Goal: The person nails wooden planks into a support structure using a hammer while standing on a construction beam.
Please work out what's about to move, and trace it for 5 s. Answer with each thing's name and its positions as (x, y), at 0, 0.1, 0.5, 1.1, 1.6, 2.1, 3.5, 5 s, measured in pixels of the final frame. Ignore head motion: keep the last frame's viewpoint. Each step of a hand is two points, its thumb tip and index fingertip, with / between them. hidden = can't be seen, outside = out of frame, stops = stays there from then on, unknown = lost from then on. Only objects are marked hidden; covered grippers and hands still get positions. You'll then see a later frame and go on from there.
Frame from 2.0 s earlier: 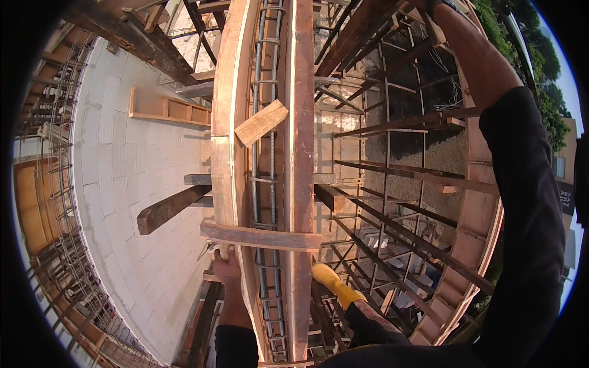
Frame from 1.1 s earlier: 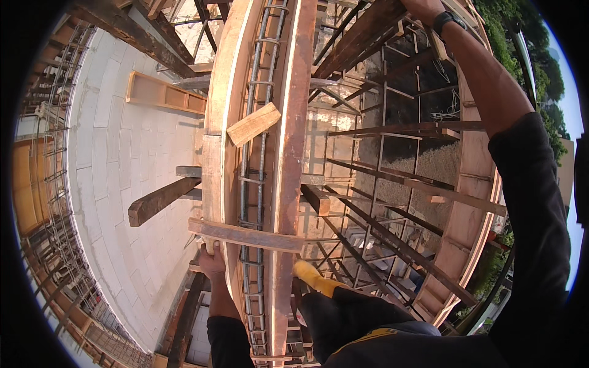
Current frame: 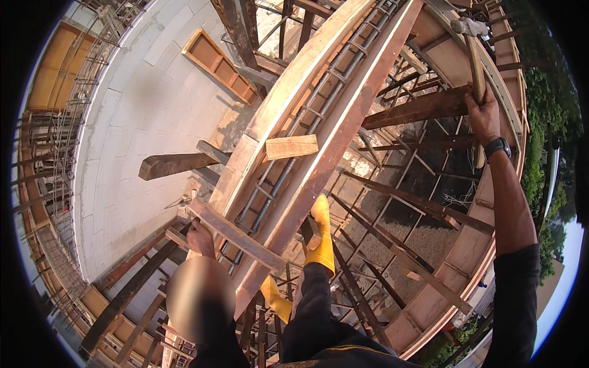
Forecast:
hammer with wooden handle: (476, 64) (475, 65) (496, 80) (463, 79) (482, 91) (485, 92) (481, 89) (329, 91)
long reddish-brown wooden plank: (235, 236) (235, 236) (235, 236) (235, 236) (235, 236) (235, 236) (285, 155) (283, 162)
short pale wooden block: (292, 147) (292, 147) (292, 147) (292, 147) (292, 147) (292, 147) (292, 147) (326, 102)
left hand: (193, 219)/(197, 226) (196, 221)/(200, 227) (196, 225)/(199, 231) (191, 230)/(191, 235) (207, 231)/(204, 236) (208, 233)/(209, 239) (304, 168)/(275, 170) (298, 162)/(292, 167)
right hand: (469, 94)/(472, 82) (468, 99)/(470, 87) (484, 110)/(485, 93) (465, 107)/(472, 100) (477, 116)/(487, 101) (484, 120)/(498, 104) (478, 112)/(485, 98) (336, 113)/(340, 98)

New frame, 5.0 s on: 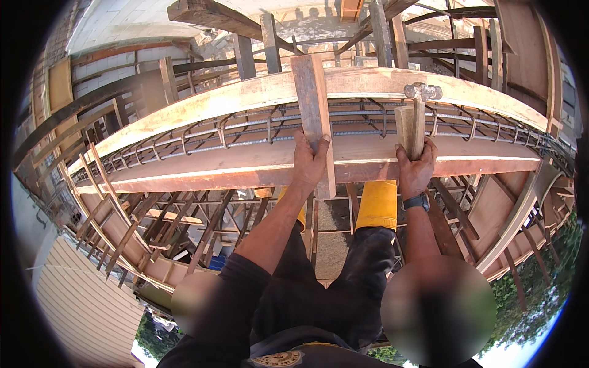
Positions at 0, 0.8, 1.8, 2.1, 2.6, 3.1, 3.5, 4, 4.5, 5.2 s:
hammer with wooden handle: (419, 124) (410, 117) (382, 116) (375, 116) (376, 116) (373, 115) (385, 119) (400, 177) (378, 190) (372, 189)
short pale wooden block: (405, 129) (392, 124) (357, 124) (355, 123) (354, 118) (353, 130) stops
left hand: (325, 137)/(316, 132) (323, 137)/(312, 127) (361, 137)/(345, 120) (359, 133)/(343, 120) (360, 125)/(340, 114) (356, 182)/(347, 165) (311, 156)/(297, 144) (318, 148)/(318, 143) (306, 150)/(308, 145) (314, 150)/(315, 146)
right hand: (399, 146)/(417, 140) (386, 138)/(405, 134) (361, 144)/(365, 131) (360, 143)/(364, 128) (358, 141)/(360, 127) (357, 140)/(364, 130) (366, 142)/(374, 133) (375, 197)/(382, 196) (359, 215)/(367, 212) (354, 217)/(363, 213)

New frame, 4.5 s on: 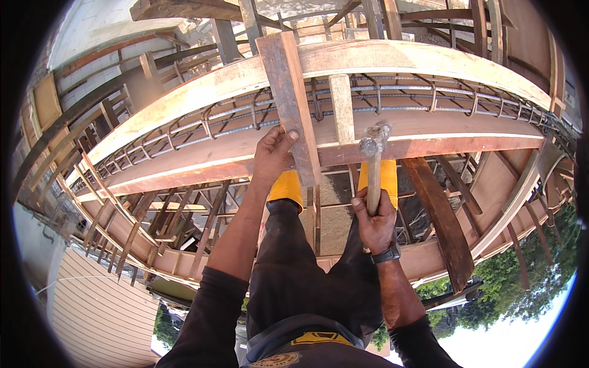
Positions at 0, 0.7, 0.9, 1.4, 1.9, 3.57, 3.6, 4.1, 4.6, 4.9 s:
hammer with wooden handle: (374, 172) (367, 171) (363, 173) (330, 163) (327, 123) stops
long reddish-brown wooden plank: (291, 106) (302, 106) (302, 105) (305, 106) (299, 111) stops
left hand: (295, 133)/(297, 127) (304, 132)/(304, 127) (304, 129)/(307, 126) (306, 129)/(307, 124) (286, 147)/(274, 134) (262, 321)/(266, 310) (259, 324)/(264, 314) (313, 185)/(319, 181) (318, 174)/(323, 175) (314, 169)/(318, 173)
right hand: (355, 200)/(364, 196) (350, 202)/(359, 197) (346, 204)/(357, 197) (329, 200)/(336, 190) (333, 151)/(344, 157) stops

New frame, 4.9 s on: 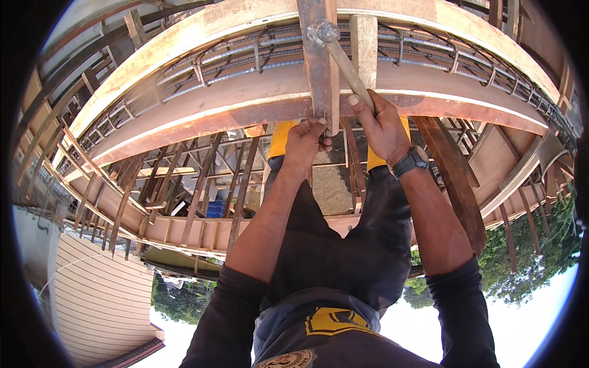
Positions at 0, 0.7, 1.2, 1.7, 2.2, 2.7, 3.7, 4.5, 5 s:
hammer with wooden handle: (346, 66) (373, 120) (357, 193) (352, 168) (370, 168) (380, 157) (376, 164) (372, 166) (365, 179)
long reddish-brown wooden plank: (320, 52) (320, 52) (320, 52) (320, 52) (320, 52) (321, 39) stops
left hand: (324, 119)/(328, 125) (324, 110)/(327, 116) (323, 111)/(325, 116) (325, 113)/(327, 118) (320, 108)/(320, 122) (343, 45)/(313, 40) (342, 45)/(312, 39) (342, 44)/(314, 40) (343, 46)/(317, 41)
right hand: (352, 98)/(357, 105) (364, 158)/(370, 147) (368, 213)/(375, 191) (360, 191)/(377, 177) (373, 193)/(384, 183) (382, 181)/(386, 177) (375, 192)/(388, 181) (372, 193)/(385, 180) (371, 197)/(382, 184)

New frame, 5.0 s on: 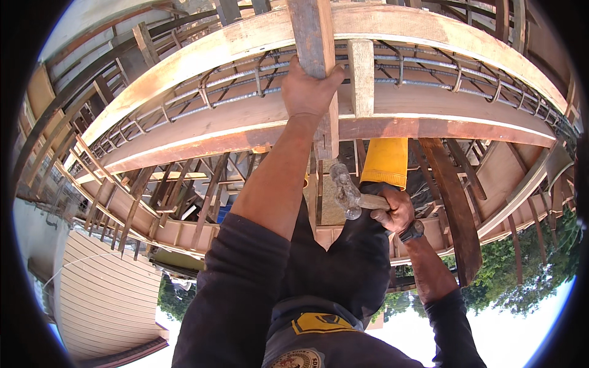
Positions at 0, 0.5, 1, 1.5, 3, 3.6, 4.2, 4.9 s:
hammer with wooden handle: (363, 200) (347, 215) (346, 197) (349, 208) (329, 204) (337, 185) (355, 100) (376, 152)
right hand: (367, 218)/(380, 204) (354, 229)/(367, 202) (349, 213)/(367, 193) (356, 223)/(371, 201) (341, 226)/(358, 215) (349, 215)/(355, 206) (329, 140)/(335, 143) (349, 184)/(358, 188)

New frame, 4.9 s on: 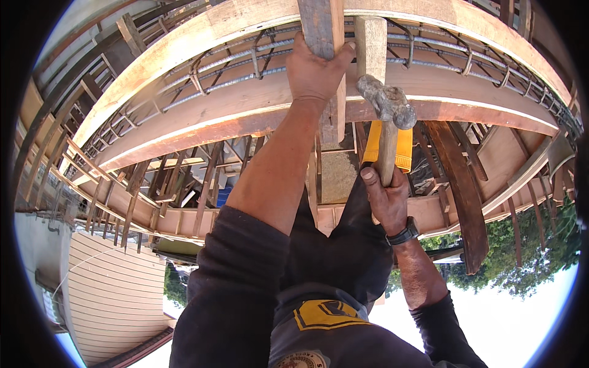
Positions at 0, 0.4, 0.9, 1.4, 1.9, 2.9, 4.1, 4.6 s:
hammer with wooden handle: (388, 136) (354, 161) (332, 187) (329, 188) (328, 187) (338, 177) (387, 122) (406, 121)
long reddish-brown wooden plank: (327, 51) (328, 48) (314, 47) stops
left hand: (350, 45)/(324, 37) (353, 48)/(330, 38) (344, 45)/(324, 33) (339, 45)/(320, 35) (340, 42)/(325, 36) (340, 42)/(325, 38) (337, 47)/(319, 37) (341, 47)/(322, 38)
right hand: (361, 171)/(369, 174) (359, 191)/(367, 189) (348, 212)/(363, 204) (346, 212)/(361, 194) (352, 208)/(368, 196) (362, 201)/(375, 184) (387, 153)/(381, 164) (405, 148)/(393, 161)

